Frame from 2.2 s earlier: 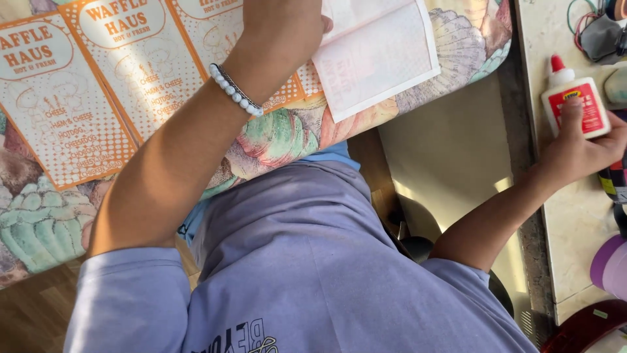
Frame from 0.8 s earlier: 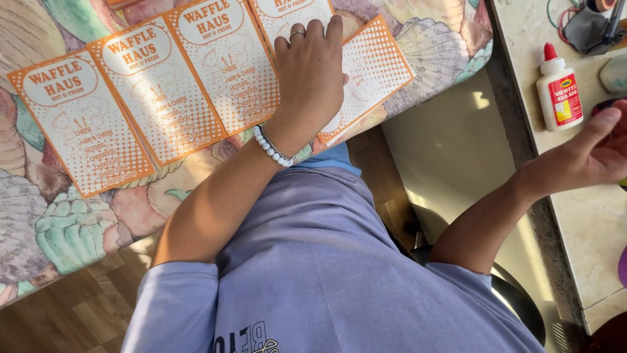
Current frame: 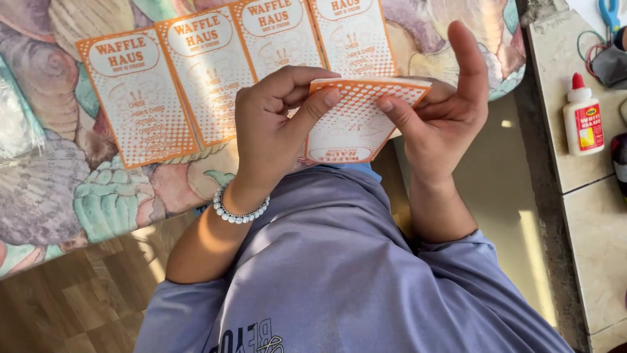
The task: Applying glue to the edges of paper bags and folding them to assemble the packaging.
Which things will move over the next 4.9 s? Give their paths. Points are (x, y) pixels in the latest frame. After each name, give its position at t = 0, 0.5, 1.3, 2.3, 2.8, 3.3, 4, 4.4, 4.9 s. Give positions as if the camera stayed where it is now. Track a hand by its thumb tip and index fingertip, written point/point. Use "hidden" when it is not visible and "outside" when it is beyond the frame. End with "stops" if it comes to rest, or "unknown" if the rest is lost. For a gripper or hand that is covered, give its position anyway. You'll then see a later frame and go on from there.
orange and white Waffle Haus paper bag: (355, 118) (267, 159) (225, 175) (178, 188) (231, 143) (247, 133) (321, 154) (331, 147) (368, 142)
left hand: (338, 95)/(335, 81) (299, 112)/(298, 104) (262, 109)/(261, 113) (268, 99)/(270, 98) (245, 94)/(245, 90) (251, 95)/(251, 93) (334, 184)/(329, 139) (321, 186)/(316, 140) (352, 180)/(336, 138)
right hand: (384, 97)/(464, 36) (360, 95)/(431, 32) (305, 103)/(313, 78) (330, 123)/(331, 74) (385, 72)/(432, 21) (391, 62)/(422, 40) (330, 149)/(330, 120) (387, 125)/(381, 99) (383, 192)/(372, 169)

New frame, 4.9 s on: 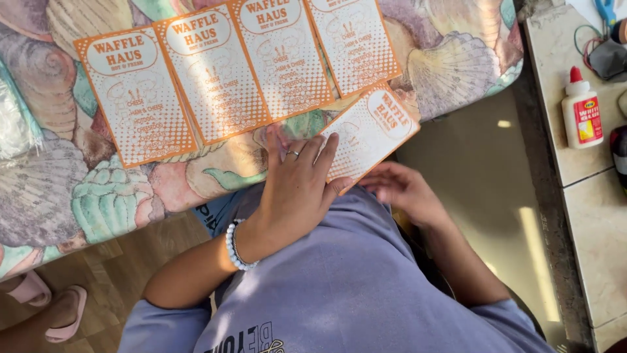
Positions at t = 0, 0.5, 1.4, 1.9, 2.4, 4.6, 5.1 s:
white glue bottle with red cap: (582, 115) (582, 115) (582, 115) (582, 115) (582, 115) hidden (426, 101)
orange and white Waffle Haus paper bag: (367, 135) (474, 61) (428, 21) (469, 37) stops
orange and white Waffle Haus paper bag: (353, 34) (378, 19) (365, 8) (376, 7) (407, 13) (392, 43) (394, 48)
left hand: (351, 177)/(335, 135) (385, 91)/(373, 63) (394, 71)/(380, 63) (394, 59)/(390, 63) (412, 71)/(391, 51) (358, 96)/(376, 72) (356, 107)/(377, 74)
right hand: (382, 189)/(371, 167) (510, 71)/(523, 48) (435, 17)/(455, 6) (452, 31)/(464, 17) (430, 41)/(440, 38) unknown

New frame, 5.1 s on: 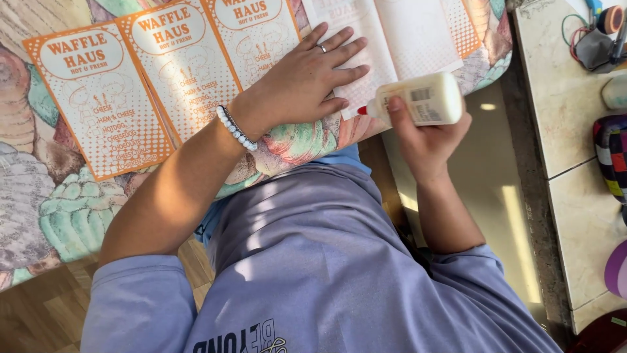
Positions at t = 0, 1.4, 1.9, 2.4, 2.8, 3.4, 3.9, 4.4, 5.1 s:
white glue bottle with red cap: (419, 101) (392, 104) (404, 100) (426, 92) (454, 82) (462, 84) (479, 84) (522, 100) (496, 88)
orange and white Waffle Haus paper bag: (384, 44) (388, 52) (389, 55) (390, 54) (390, 54) (388, 49) (390, 49) (375, 43) (349, 34)
left hand: (345, 106)/(367, 71) (341, 110)/(365, 69) (343, 109)/(366, 69) (342, 107)/(366, 70) (342, 107)/(367, 68) (343, 109)/(366, 70) (356, 103)/(373, 57) unknown
right hand: (394, 100)/(419, 99) (377, 102)/(399, 102) (390, 94)/(401, 99) (415, 84)/(427, 89) (447, 72)/(464, 69) (451, 75)/(467, 72) (473, 73)/(484, 73) (524, 93)/(509, 95) (499, 78)/(489, 81)

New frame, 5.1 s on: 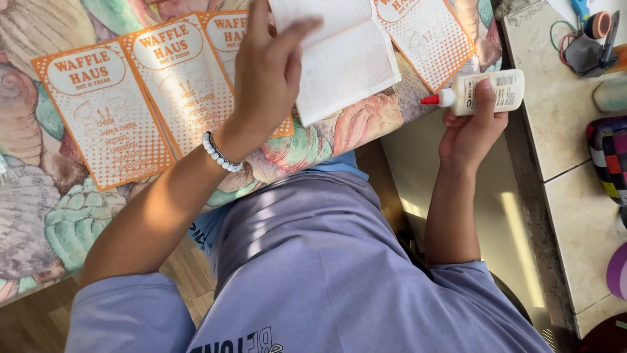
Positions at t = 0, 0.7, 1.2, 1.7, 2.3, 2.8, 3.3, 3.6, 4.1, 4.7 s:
white glue bottle with red cap: (482, 93) (399, 114) (414, 108) (445, 98) (460, 87) (474, 83) (479, 76) (479, 75) (512, 69) (570, 116)
orange and white Waffle Haus paper bag: (338, 44) (348, 60) (349, 60) (349, 60) (350, 59) (350, 61) (351, 61) (352, 60) (360, 61) (393, 101)
left hand: (291, 46)/(315, 21) (324, 116)/(312, 66) (331, 118)/(313, 65) (330, 118)/(313, 65) (331, 118)/(313, 66) (330, 118)/(314, 68) (330, 118)/(314, 69) (331, 117)/(315, 68) (330, 118)/(309, 82) (370, 106)/(353, 84)
right hand: (487, 83)/(478, 86) (378, 112)/(393, 105) (395, 103)/(407, 101) (423, 89)/(452, 84) (443, 79)/(473, 74) (457, 73)/(480, 73) (466, 68)/(495, 62) (467, 65)/(496, 57) (525, 66)/(504, 61) (569, 118)/(596, 124)

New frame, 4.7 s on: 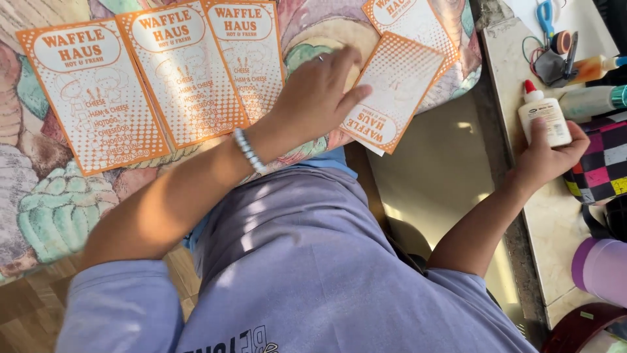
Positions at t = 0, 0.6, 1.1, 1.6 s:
orange and white Waffle Haus paper bag: (394, 92) (393, 92) (400, 112) (420, 116)
left hand: (372, 96)/(356, 75) (363, 74)/(378, 34) (375, 97)/(389, 64) (419, 108)/(400, 64)
right hand: (543, 121)/(566, 127) (550, 102)/(581, 104) (446, 107)/(463, 98) (421, 125)/(495, 90)

